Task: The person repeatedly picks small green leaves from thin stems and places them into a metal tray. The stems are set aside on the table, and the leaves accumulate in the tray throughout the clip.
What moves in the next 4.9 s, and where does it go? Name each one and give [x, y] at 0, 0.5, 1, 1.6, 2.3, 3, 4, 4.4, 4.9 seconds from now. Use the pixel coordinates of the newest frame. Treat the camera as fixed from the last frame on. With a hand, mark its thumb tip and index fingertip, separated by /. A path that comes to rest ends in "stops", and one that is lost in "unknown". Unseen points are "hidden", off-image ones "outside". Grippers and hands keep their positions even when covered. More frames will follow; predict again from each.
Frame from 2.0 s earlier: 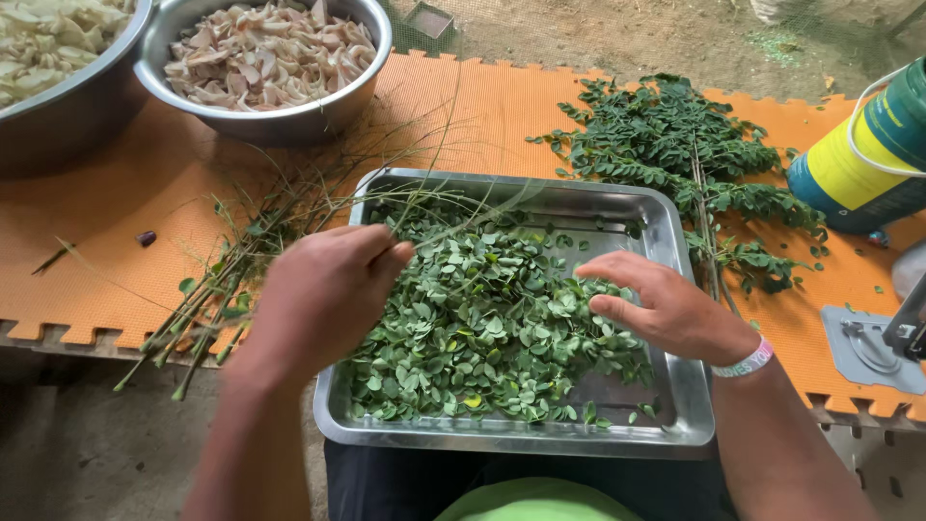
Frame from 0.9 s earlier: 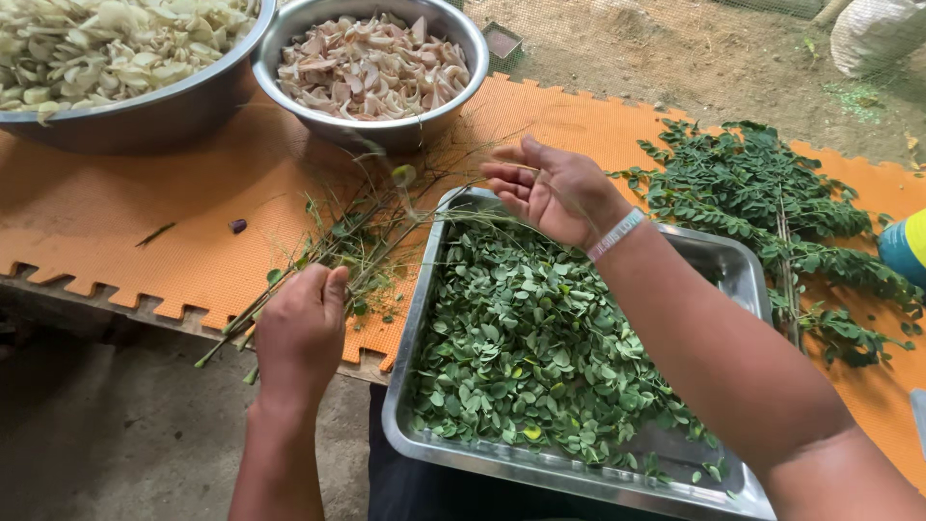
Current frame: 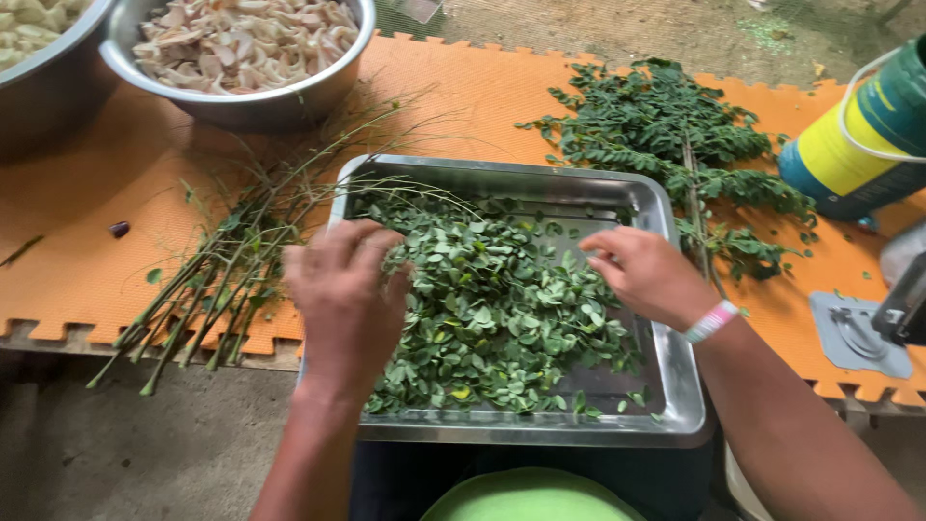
small leafy sprig: hidden [574, 273] [556, 299] [556, 296] [531, 307] [535, 310] [546, 339] [549, 332] hidden
left hand: [413, 271]/[396, 243] [537, 313]/[519, 272] [551, 312]/[542, 312] [502, 305]/[499, 299] [515, 321]/[496, 272] [526, 313]/[516, 293] [509, 302]/[490, 259] [525, 319]/[517, 320] [520, 322]/[506, 324]
right hand: [592, 261]/[583, 248] [582, 269]/[585, 271] [568, 294]/[568, 301] [568, 293]/[573, 293] [544, 306]/[548, 310] [538, 324]/[535, 318] [549, 339]/[550, 338] [556, 332]/[558, 329] [619, 319]/[616, 298]

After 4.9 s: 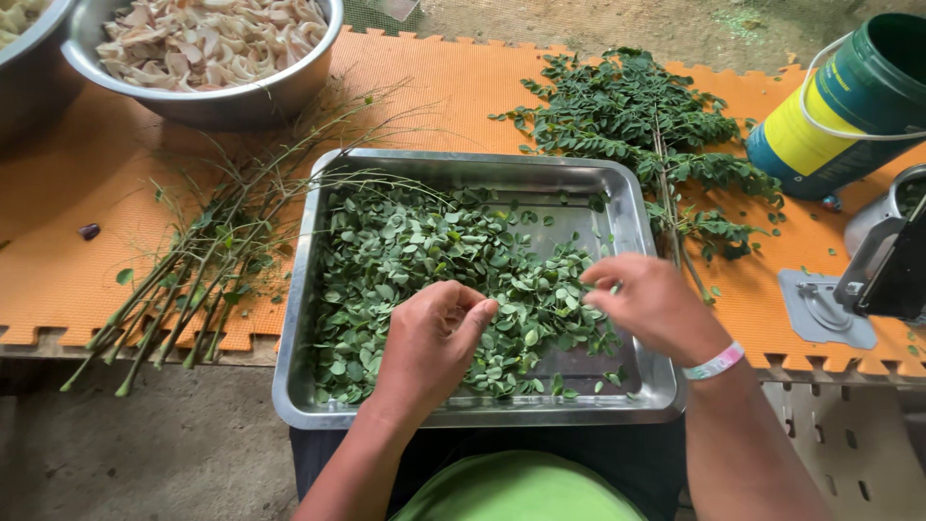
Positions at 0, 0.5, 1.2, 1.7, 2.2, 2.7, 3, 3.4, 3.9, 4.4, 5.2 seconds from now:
small leafy sprig: hidden [556, 286] [485, 286] [484, 309] [480, 333] [460, 334] [453, 333] hidden hidden hidden hidden
left hand: [492, 304]/[479, 307] [448, 286]/[439, 285] [412, 284]/[387, 240] [478, 327]/[456, 275] [469, 352]/[444, 262] [459, 347]/[427, 258] [452, 343]/[420, 257] [429, 344]/[399, 272] [420, 344]/[406, 309] [406, 349]/[393, 349] [418, 354]/[405, 350]
right hand: [591, 298]/[588, 279] [559, 295]/[557, 297] [500, 288]/[495, 291] [506, 304]/[487, 297] [497, 327]/[497, 324] [471, 334]/[459, 305] [467, 333]/[467, 327] [472, 305]/[479, 308] [453, 329]/[456, 335] [398, 314]/[408, 311] [352, 223]/[355, 227]

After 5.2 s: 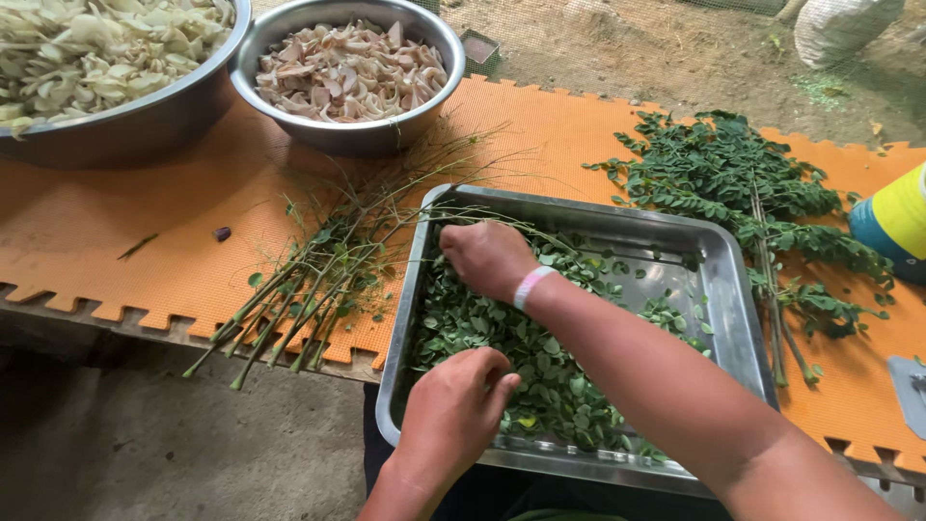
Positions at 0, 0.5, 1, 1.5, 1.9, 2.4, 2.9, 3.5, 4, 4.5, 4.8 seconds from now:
small leafy sprig: hidden hidden hidden hidden hidden [635, 343] [606, 350] [565, 345] [556, 338] hidden hidden
left hand: [515, 377]/[500, 372] [475, 310]/[461, 285] [574, 332]/[564, 318] [368, 268]/[334, 230] [542, 321]/[508, 373] [636, 365]/[627, 363] [592, 369]/[584, 364] [563, 360]/[553, 354] [552, 353]/[543, 346] [516, 350]/[510, 343] [523, 348]/[514, 328]
right hand: [447, 246]/[447, 249] [488, 291]/[493, 284] [588, 331]/[589, 323] [646, 319]/[647, 307] [637, 336]/[640, 335] [662, 329]/[647, 328] [622, 332]/[620, 337] [585, 342]/[574, 328] [567, 329]/[573, 345] [502, 305]/[518, 306] [510, 243]/[502, 222]

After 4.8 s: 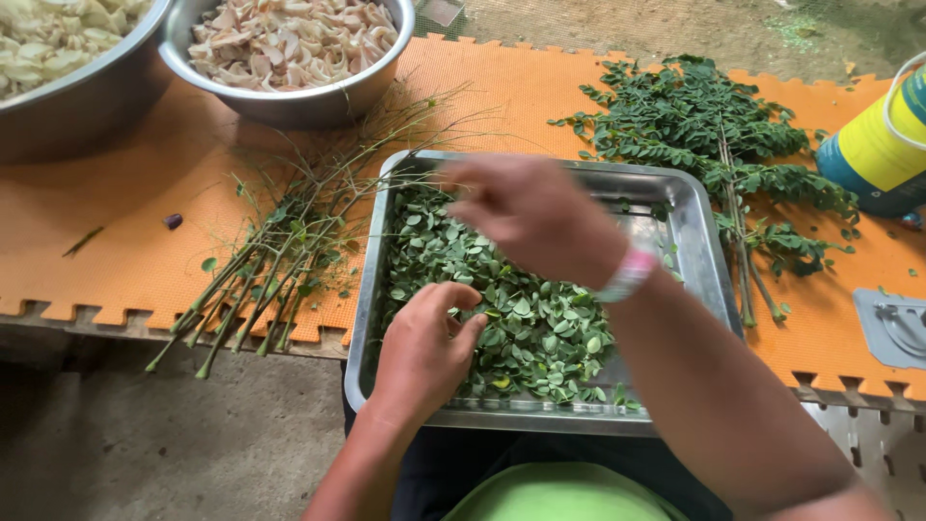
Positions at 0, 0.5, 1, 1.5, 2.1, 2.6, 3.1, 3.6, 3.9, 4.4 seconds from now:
small leafy sprig: hidden hidden [584, 304] [560, 322] hidden hidden hidden hidden hidden hidden
left hand: [484, 318]/[473, 299] [532, 321]/[521, 302] [583, 323]/[560, 277] [559, 326]/[535, 266] [528, 318]/[514, 269] [510, 328]/[505, 304] [533, 337]/[522, 315] [557, 308]/[554, 301] [525, 338]/[517, 315] [514, 346]/[502, 336]
right hand: [457, 212]/[448, 190] [598, 287]/[600, 273] [600, 304]/[597, 308] [568, 321]/[568, 324] [573, 294]/[564, 288] [614, 260]/[595, 249] [577, 274]/[580, 274] [565, 289]/[560, 298] [547, 286]/[548, 298] [448, 226]/[445, 219]

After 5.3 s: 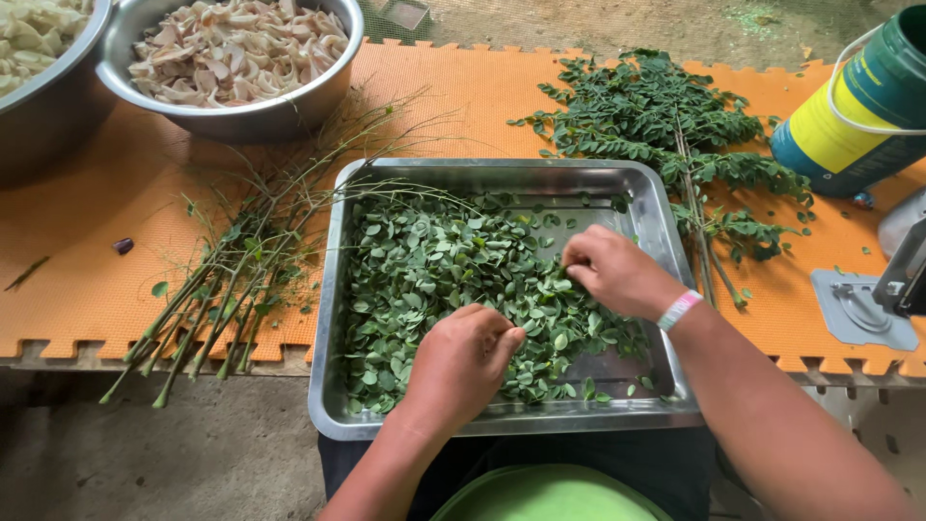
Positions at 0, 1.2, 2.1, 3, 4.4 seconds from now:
left hand: [520, 334]/[508, 339] [524, 323]/[516, 323] [521, 333]/[514, 327] [495, 320]/[493, 313] [461, 333]/[454, 331]
right hand: [570, 269]/[570, 263] [588, 303]/[582, 292] [600, 252]/[604, 250] [503, 328]/[497, 310] [492, 317]/[490, 308]

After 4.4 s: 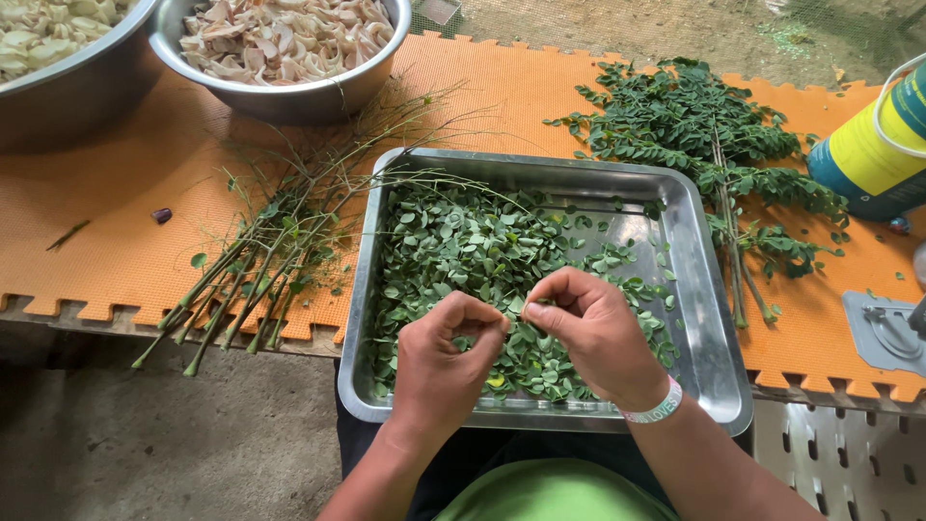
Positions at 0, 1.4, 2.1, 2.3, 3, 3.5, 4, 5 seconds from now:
left hand: [502, 325]/[495, 322] [455, 304]/[453, 300] [305, 246]/[295, 242] [428, 279]/[424, 275] [562, 321]/[553, 324] [338, 284]/[328, 280] [385, 289]/[370, 261] [576, 316]/[569, 304]
right hand: [531, 311]/[529, 303] [572, 294]/[566, 279] [607, 256]/[607, 251] [607, 252]/[606, 252] [578, 301]/[579, 298] [408, 264]/[414, 258] [551, 217]/[551, 215] [598, 319]/[600, 309]

